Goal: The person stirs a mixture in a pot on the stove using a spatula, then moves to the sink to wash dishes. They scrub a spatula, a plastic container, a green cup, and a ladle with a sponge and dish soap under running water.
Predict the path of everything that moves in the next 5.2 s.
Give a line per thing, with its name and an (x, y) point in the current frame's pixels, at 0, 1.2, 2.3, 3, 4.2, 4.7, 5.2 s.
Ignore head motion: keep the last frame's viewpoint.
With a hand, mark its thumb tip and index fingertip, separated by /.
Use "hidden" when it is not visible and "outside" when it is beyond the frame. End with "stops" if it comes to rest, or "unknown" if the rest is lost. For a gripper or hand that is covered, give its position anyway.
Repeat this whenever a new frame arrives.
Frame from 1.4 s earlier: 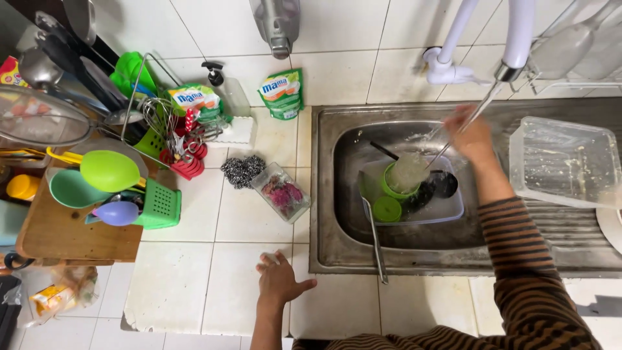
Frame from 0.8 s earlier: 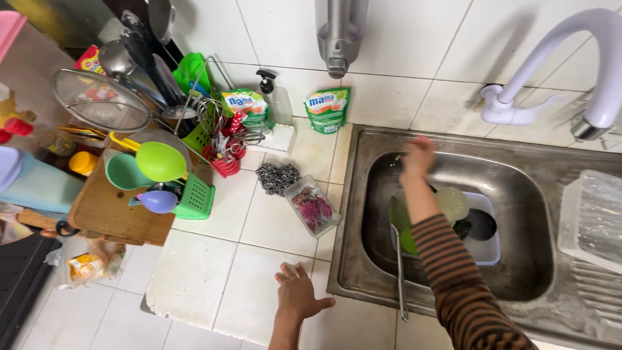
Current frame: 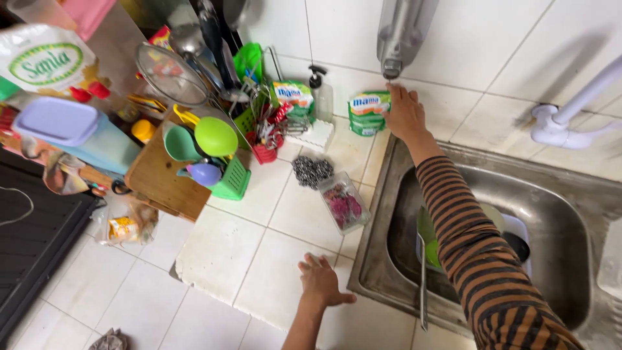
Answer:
green Mama dish soap pouch: (369, 112) (391, 220) (364, 138) (360, 112) stops
purple scouring sponge: (345, 207) (345, 207) (345, 207) hidden hidden (449, 159) (598, 180)
small clear plastic soap tray: (343, 202) (343, 202) (343, 202) (345, 204) (343, 209) (352, 183) (352, 182)
left hand: (359, 301)/(320, 258) (397, 235)/(395, 230) (367, 240)/(357, 227) (345, 247)/(339, 240) (343, 249)/(336, 248) (348, 205)/(339, 195) (420, 279)/(415, 261)
right hand: (384, 112)/(389, 86) (362, 186)/(365, 188) (369, 116)/(370, 116) (333, 216)/(333, 214) (329, 211)/(328, 219) (433, 164)/(442, 154) (608, 152)/(600, 150)

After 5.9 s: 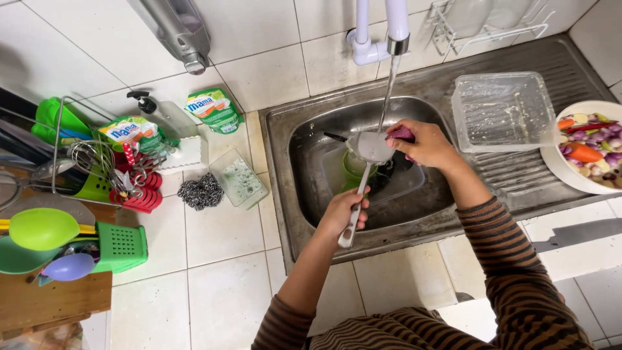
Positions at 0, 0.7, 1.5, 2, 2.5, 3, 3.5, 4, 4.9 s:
purple scouring sponge: (400, 135) (403, 136) (410, 89) (413, 54) (389, 62) (338, 173) (346, 184) (373, 143) (336, 194)
metal spatula: (363, 185) (367, 152) (363, 154) (387, 130) (347, 160) (347, 220) (345, 222) (337, 214) (328, 207)
left hand: (360, 195)/(367, 190) (365, 179)/(359, 155) (357, 186)/(348, 169) (396, 134)/(388, 134) (345, 195)/(336, 166) (341, 251)/(341, 234) (341, 253)/(340, 235) (333, 237)/(331, 258) (329, 218)/(336, 239)
right hand: (387, 141)/(388, 132) (394, 142)/(395, 132) (397, 96)/(411, 76) (404, 68)/(405, 48) (387, 44)/(394, 42) (345, 169)/(328, 170) (352, 183)/(333, 178) (382, 126)/(363, 128) (338, 183)/(337, 191)

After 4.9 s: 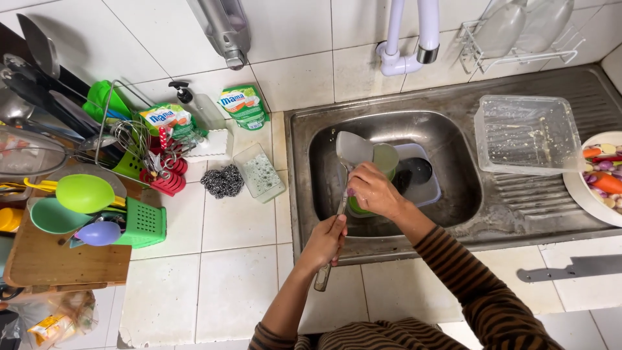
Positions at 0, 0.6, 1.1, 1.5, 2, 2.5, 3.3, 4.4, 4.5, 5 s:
purple scouring sponge: (351, 191) (366, 157) (338, 170) (388, 147) (362, 147) (342, 153) (352, 176) (355, 180) (341, 178) (346, 185)
metal spatula: (342, 204) (341, 206) (346, 217) (355, 216) (354, 205) (345, 206) (374, 189) (378, 179) (374, 177) (361, 185)
left hand: (341, 215)/(347, 237) (340, 219)/(343, 240) (342, 231)/(346, 254) (347, 235)/(338, 259) (353, 207)/(355, 229) (345, 207)/(348, 229) (322, 175)/(325, 190) (321, 195)/(328, 194) (320, 196)/(327, 194) (305, 200)/(312, 197)
right hand: (354, 182)/(352, 190) (369, 153)/(358, 152) (336, 169)/(331, 164) (384, 139)/(366, 138) (370, 150)/(365, 128) (354, 153)/(333, 132) (342, 170)/(361, 190) (345, 179)/(350, 174) (336, 182)/(337, 177) (342, 197)/(348, 187)

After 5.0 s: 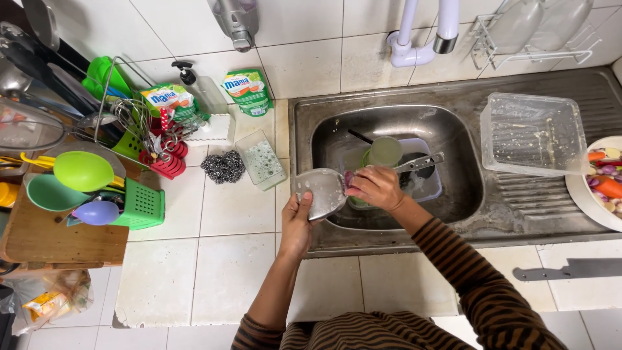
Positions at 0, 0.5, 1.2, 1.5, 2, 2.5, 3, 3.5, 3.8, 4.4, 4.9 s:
purple scouring sponge: (350, 180) (386, 179) (364, 197) (339, 225) (354, 210) (407, 164) (405, 177) (404, 180) (403, 180) (387, 148) (331, 150)
small clear plastic soap tray: (260, 159) (260, 159) (260, 159) (260, 159) (263, 142) (261, 130) stops
metal spatula: (364, 180) (345, 186) (300, 219) (281, 222) (263, 225) stops
clear blender cup with green base: (384, 154) (384, 154) (384, 154) (384, 154) (384, 154) (384, 154) (378, 160) (384, 192) (382, 200) (362, 190) (310, 175)
left hand: (307, 192)/(314, 190) (294, 196)/(303, 193) (243, 242)/(254, 237) (214, 241)/(221, 220) (281, 159)/(279, 163) (357, 165)/(347, 138) (388, 170)/(370, 144) (381, 151)/(363, 162) (389, 145)/(382, 164) (381, 198)/(360, 157) (323, 191)/(294, 158)
right hand: (345, 191)/(352, 182) (381, 172)/(391, 173) (352, 214)/(360, 199) (328, 234)/(336, 224) (343, 217)/(349, 202) (401, 162)/(410, 147) (394, 174)/(393, 152) (384, 171)/(391, 159) (388, 166)/(396, 168) (391, 158)/(389, 138) (344, 155)/(332, 140)

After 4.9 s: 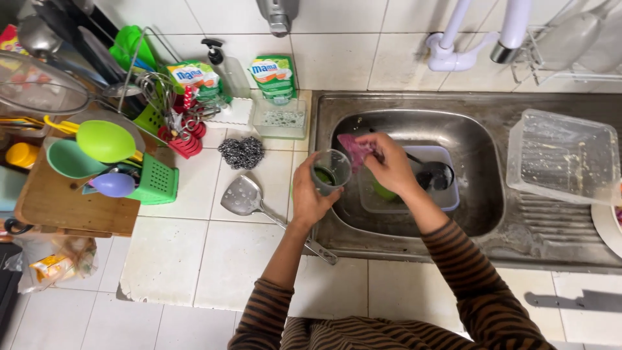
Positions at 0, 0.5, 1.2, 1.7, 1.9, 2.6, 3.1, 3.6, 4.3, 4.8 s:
purple scouring sponge: (355, 149) (277, 121) (290, 132) (317, 191) (330, 186) (341, 176) (347, 190) (345, 195) (351, 191) (346, 193)
clear blender cup with green base: (329, 172) (293, 169) (299, 169) (299, 169) (315, 171) (326, 170) (322, 179) (321, 175) stops
left hand: (340, 190)/(315, 153) (291, 190)/(268, 184) (281, 185)/(329, 175) (299, 166)/(322, 165) (322, 170)/(339, 167) (341, 169)/(357, 173) (323, 174)/(351, 175) (324, 167)/(343, 170) (325, 171)/(352, 177) (327, 169)/(343, 169)
right hand: (368, 155)/(358, 139) (293, 127)/(276, 121) (297, 136)/(288, 133) (333, 206)/(303, 186) (332, 202)/(312, 191) (346, 210)/(337, 186) (346, 207)/(332, 190) (340, 210)/(334, 191) (353, 209)/(346, 186) (343, 211)/(336, 189)

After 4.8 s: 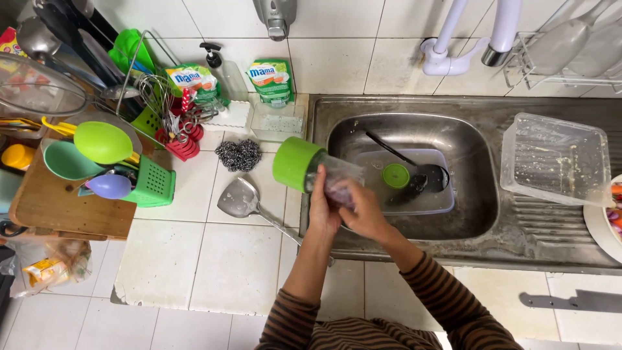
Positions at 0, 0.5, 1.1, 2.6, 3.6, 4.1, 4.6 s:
purple scouring sponge: (340, 192) (334, 192) (333, 179) (329, 180) (321, 173) (330, 180) (352, 177)
clear blender cup with green base: (315, 170) (322, 167) (329, 165) (310, 167) (312, 162) (337, 161) (329, 161)
left hand: (322, 168)/(338, 169) (327, 171)/(337, 176) (330, 176)/(353, 169) (314, 159)/(339, 162) (330, 164)/(323, 174) (334, 165)/(348, 172) (313, 166)/(344, 168)
right hand: (338, 210)/(331, 188) (331, 214)/(327, 179) (325, 203)/(328, 171) (334, 187)/(331, 186) (344, 177)/(336, 172) (326, 182)/(325, 177) (353, 183)/(343, 170)

